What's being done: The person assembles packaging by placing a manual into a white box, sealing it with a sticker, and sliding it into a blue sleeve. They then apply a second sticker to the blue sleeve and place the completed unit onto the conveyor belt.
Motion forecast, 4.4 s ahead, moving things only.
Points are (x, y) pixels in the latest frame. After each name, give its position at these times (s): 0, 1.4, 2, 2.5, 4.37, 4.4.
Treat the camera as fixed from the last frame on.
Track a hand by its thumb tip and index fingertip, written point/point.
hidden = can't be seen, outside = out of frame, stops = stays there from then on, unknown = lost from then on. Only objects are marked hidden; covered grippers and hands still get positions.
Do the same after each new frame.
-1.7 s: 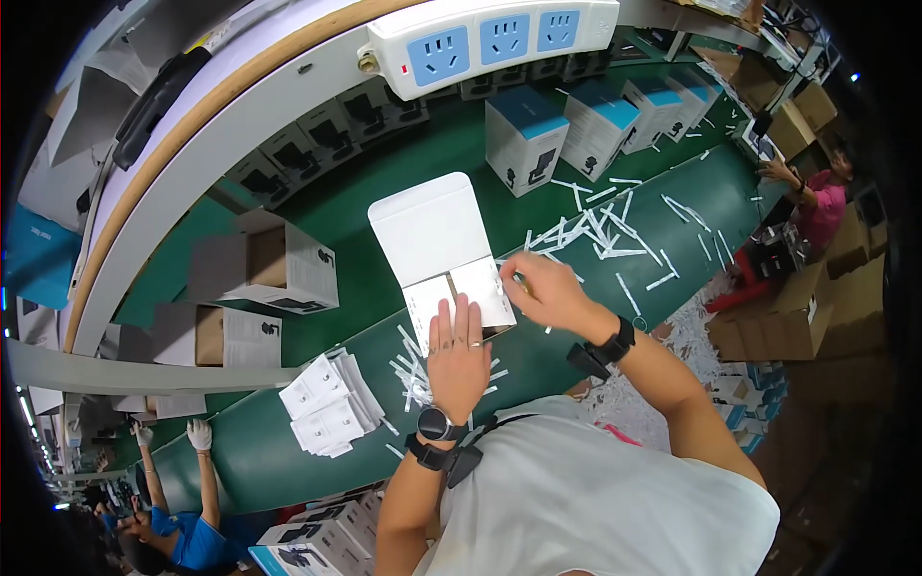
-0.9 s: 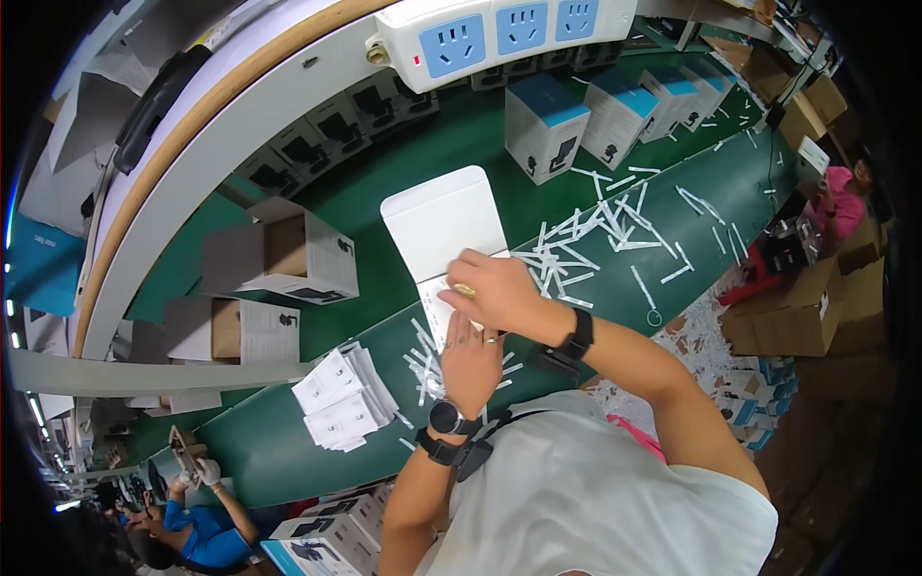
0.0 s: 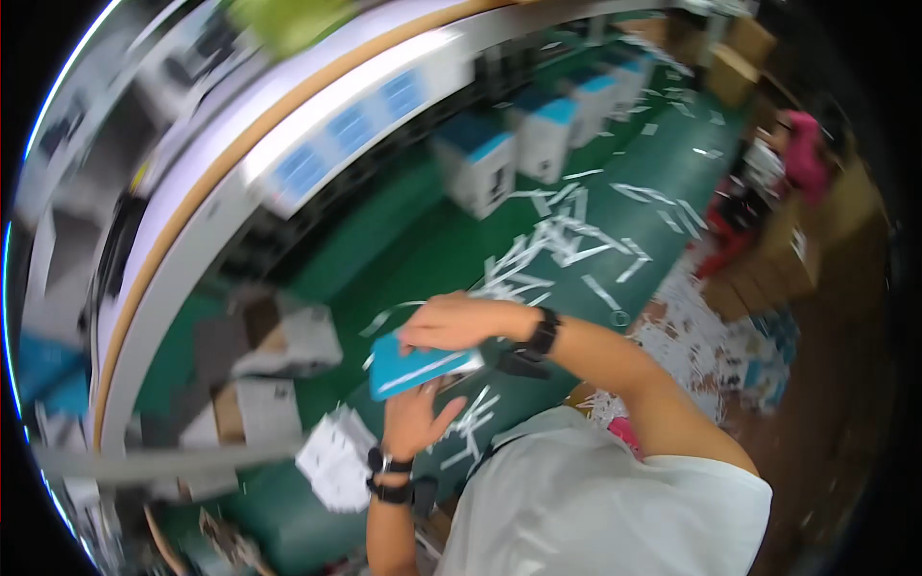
white product box with blue lid: (422, 363) (350, 393) (352, 389) (340, 391) (393, 266) (401, 250)
left hand: (450, 399)/(439, 364) (430, 401)/(387, 365) (325, 400)/(304, 394) (403, 415)/(395, 390) (288, 368)/(255, 328) (285, 363)/(259, 329)
right hand: (391, 329)/(397, 341) (469, 378)/(452, 356) (467, 381)/(449, 360) (465, 381)/(447, 361) (375, 291)/(380, 239) (378, 279)/(386, 229)

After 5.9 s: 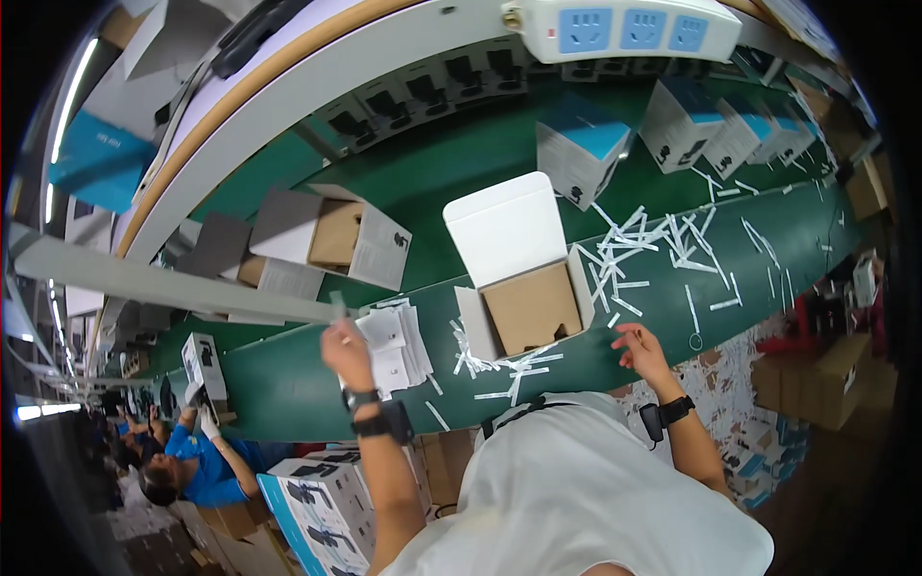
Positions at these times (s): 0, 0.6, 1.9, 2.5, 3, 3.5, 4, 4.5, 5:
white product box with blue lid: (524, 291) (524, 291) (519, 280) (521, 279) (521, 316) (524, 311) (523, 315) (520, 312) (514, 297)
small yellow hand tool: hidden hidden hidden (579, 196) (538, 332) (552, 329) (565, 327) (576, 324) (569, 304)
left hand: (343, 329)/(344, 332) (470, 352)/(458, 319) (540, 356)/(543, 333) (548, 354)/(548, 312) (531, 365)/(522, 341) (526, 351)/(479, 303) (509, 364)/(496, 323) (537, 359)/(536, 307) (510, 342)/(496, 268)
right hand: (627, 329)/(617, 328) (604, 329)/(598, 323) (490, 300)/(499, 289) (581, 145)/(551, 176) (522, 350)/(532, 331) (611, 279)/(617, 257) (576, 348)/(568, 330) (551, 352)/(553, 296) (543, 340)/(539, 270)

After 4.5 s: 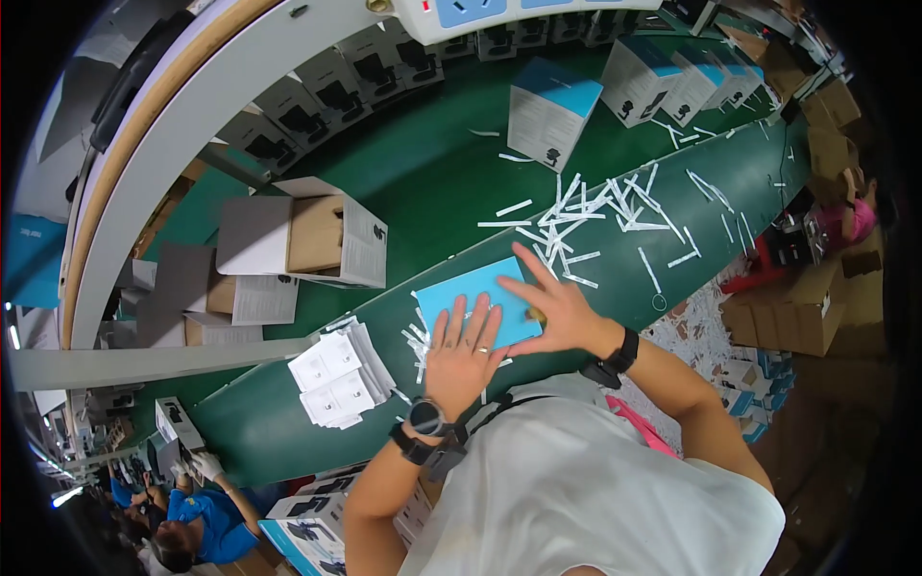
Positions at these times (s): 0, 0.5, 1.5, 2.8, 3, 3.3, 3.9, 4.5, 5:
white product box with blue lid: (477, 307) (481, 290) (535, 116) stops
white product box with blue lid: (313, 236) (313, 236) (513, 300) (472, 285) (486, 273) stops
small yellow hand tool: (534, 314) (524, 293) hidden (559, 328) (564, 342) (565, 266) (550, 271) hidden hidden
left hand: (501, 354)/(490, 303) (470, 342)/(442, 270) (406, 346)/(368, 330) (462, 343)/(432, 312) (508, 327)/(465, 284) (524, 335)/(505, 286) (527, 336)/(508, 286) (521, 339)/(513, 324) (524, 342)/(519, 327)
right hand: (514, 345)/(506, 289) (504, 334)/(487, 264) (547, 261)/(544, 253) (540, 337)/(532, 290) (541, 354)/(531, 306) (551, 271)/(552, 259) (531, 271)/(541, 264) (442, 304)/(448, 285) (449, 298)/(453, 283)

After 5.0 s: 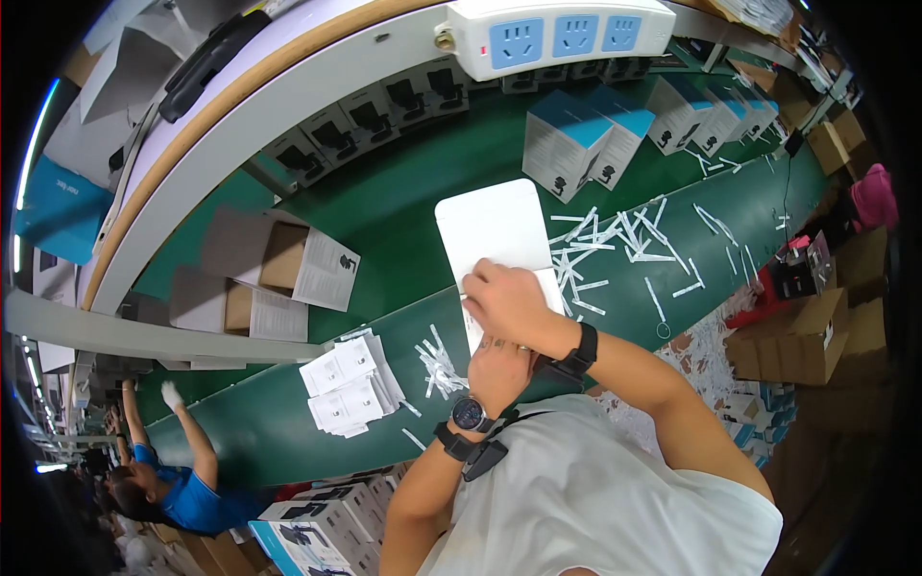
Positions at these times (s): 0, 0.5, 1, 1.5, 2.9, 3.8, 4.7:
white product box with blue lid: (504, 285) (503, 286) (499, 289) (493, 308) (494, 309) (497, 314) (502, 307)
small yellow hand tool: hidden hidden (555, 226) (533, 293) (566, 335) hidden (543, 319)
left hand: (530, 353)/(527, 339) (534, 350)/(527, 333) (530, 352)/(520, 311) (525, 353)/(512, 315) (491, 359)/(469, 323) (507, 367)/(517, 318) (507, 350)/(471, 282)
right hand: (465, 307)/(470, 293) (471, 303)/(477, 292) (517, 222)/(517, 206) (517, 300)/(507, 293) (541, 343)/(537, 310) (544, 348)/(538, 329) (526, 350)/(511, 290)

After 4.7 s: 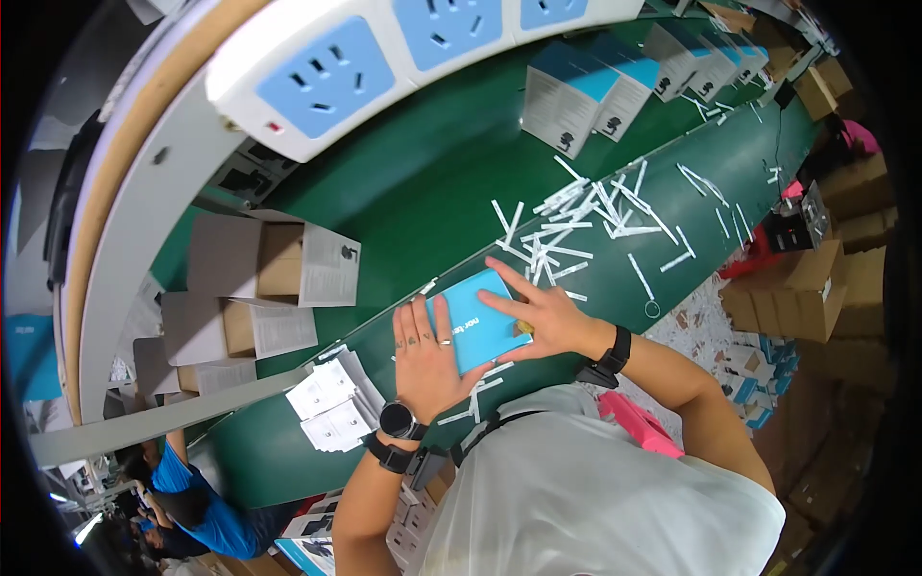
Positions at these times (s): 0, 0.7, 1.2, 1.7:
left hand: (489, 363)/(439, 300) (478, 228)/(456, 211) (482, 290)/(443, 243) (448, 373)/(435, 293)
right hand: (509, 361)/(485, 301) (508, 360)/(501, 319) (511, 358)/(505, 319) (501, 337)/(476, 275)

